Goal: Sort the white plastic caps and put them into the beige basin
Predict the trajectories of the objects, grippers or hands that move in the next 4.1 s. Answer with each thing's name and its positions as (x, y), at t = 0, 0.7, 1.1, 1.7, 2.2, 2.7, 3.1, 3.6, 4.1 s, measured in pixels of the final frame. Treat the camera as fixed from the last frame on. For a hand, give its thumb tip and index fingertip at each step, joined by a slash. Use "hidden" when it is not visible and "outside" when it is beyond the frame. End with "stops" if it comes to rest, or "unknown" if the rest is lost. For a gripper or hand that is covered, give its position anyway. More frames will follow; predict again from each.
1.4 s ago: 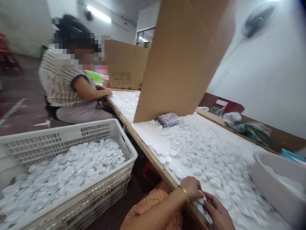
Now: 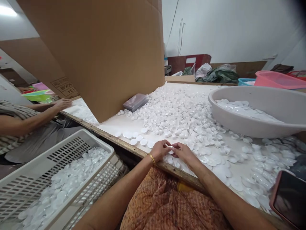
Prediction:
handful of white plastic caps: (139, 139) (147, 141) (142, 139) (142, 136) (142, 135) (141, 133) (99, 140) hidden hidden
left hand: (171, 149)/(170, 147) (148, 136)/(148, 134) (135, 141)/(135, 131) (142, 147)/(142, 130) (144, 144)/(145, 129) (145, 138)/(144, 126) (102, 144)/(106, 131) (75, 165)/(74, 162) (153, 150)/(155, 146)
right hand: (172, 149)/(171, 148) (167, 147)/(167, 141) (149, 153)/(148, 137) (144, 145)/(145, 134) (145, 142)/(144, 130) (144, 136)/(143, 123) (103, 142)/(104, 128) (81, 150)/(85, 146) (194, 141)/(191, 141)

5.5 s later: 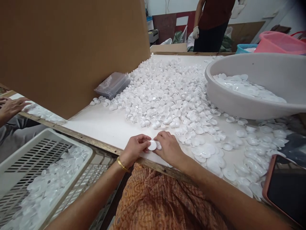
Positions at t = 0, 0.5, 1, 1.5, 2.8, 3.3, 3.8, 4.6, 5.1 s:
white plastic cap: (153, 145) (149, 143) (152, 142) (152, 143) (136, 139) stops
white plastic cap: hidden hidden hidden hidden hidden hidden (161, 143) (162, 145) (149, 143)
left hand: (152, 143)/(151, 141) (148, 141)/(150, 141) (152, 141)/(149, 141) (153, 139)/(149, 141) (137, 145)/(139, 139) (181, 149)/(180, 147) (163, 143)/(163, 141) (164, 143)/(163, 141) (154, 142)/(148, 138)
right hand: (154, 148)/(154, 140) (150, 146)/(151, 143) (153, 145)/(153, 141) (155, 146)/(151, 142) (177, 127)/(171, 122) (187, 127)/(180, 124) (166, 147)/(162, 140) (166, 146)/(162, 139) (192, 142)/(187, 140)

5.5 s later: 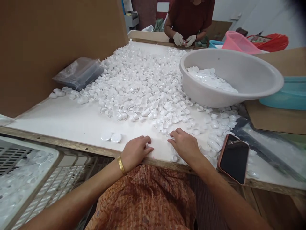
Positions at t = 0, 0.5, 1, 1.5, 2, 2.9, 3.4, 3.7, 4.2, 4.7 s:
left hand: (151, 147)/(149, 144) (121, 134)/(123, 135) (140, 138)/(138, 136) (140, 137)/(137, 135) (140, 134)/(138, 133) (160, 121)/(161, 109) (132, 122)/(135, 111) (143, 128)/(147, 122) (129, 144)/(132, 140) (139, 132)/(141, 129)
right hand: (170, 140)/(172, 138) (146, 136)/(146, 138) (141, 135)/(142, 136) (140, 135)/(141, 136) (141, 133)/(141, 134) (174, 123)/(171, 124) (172, 132)/(172, 128) (174, 134)/(172, 128) (146, 148)/(141, 145) (148, 145)/(145, 137)

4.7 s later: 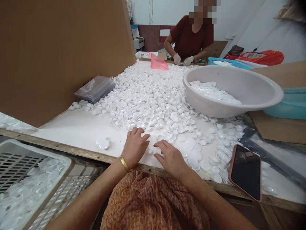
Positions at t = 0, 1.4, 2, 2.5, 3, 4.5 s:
right hand: (158, 152)/(154, 144) (163, 138)/(160, 135) (163, 139)/(159, 135) (170, 136)/(166, 130) (157, 149)/(150, 145) (161, 132)/(161, 134)

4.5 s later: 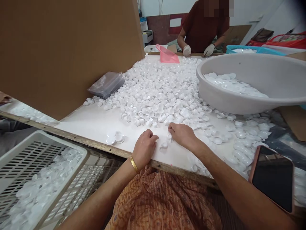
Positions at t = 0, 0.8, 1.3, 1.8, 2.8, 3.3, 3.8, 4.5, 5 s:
left hand: (153, 142)/(158, 139) (149, 126)/(148, 120) (154, 133)/(152, 129) (147, 125)/(147, 123) (143, 136)/(144, 131) (138, 128)/(138, 124) (142, 126)/(140, 122) (143, 127)/(143, 123) (136, 121)/(138, 126)
right hand: (171, 130)/(171, 132) (157, 130)/(159, 128) (160, 130)/(160, 130) (161, 129)/(160, 128) (160, 134)/(159, 133) (160, 135)/(159, 133) (161, 135)/(160, 133) (164, 124)/(161, 123) (157, 121)/(154, 120)

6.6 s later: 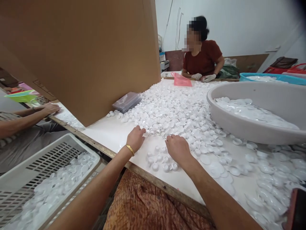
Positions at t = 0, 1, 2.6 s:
left hand: (143, 137)/(145, 134) (149, 133)/(146, 136) (166, 160)/(163, 152)
right hand: (168, 141)/(169, 142) (165, 144)/(166, 146) (170, 155)/(168, 155)

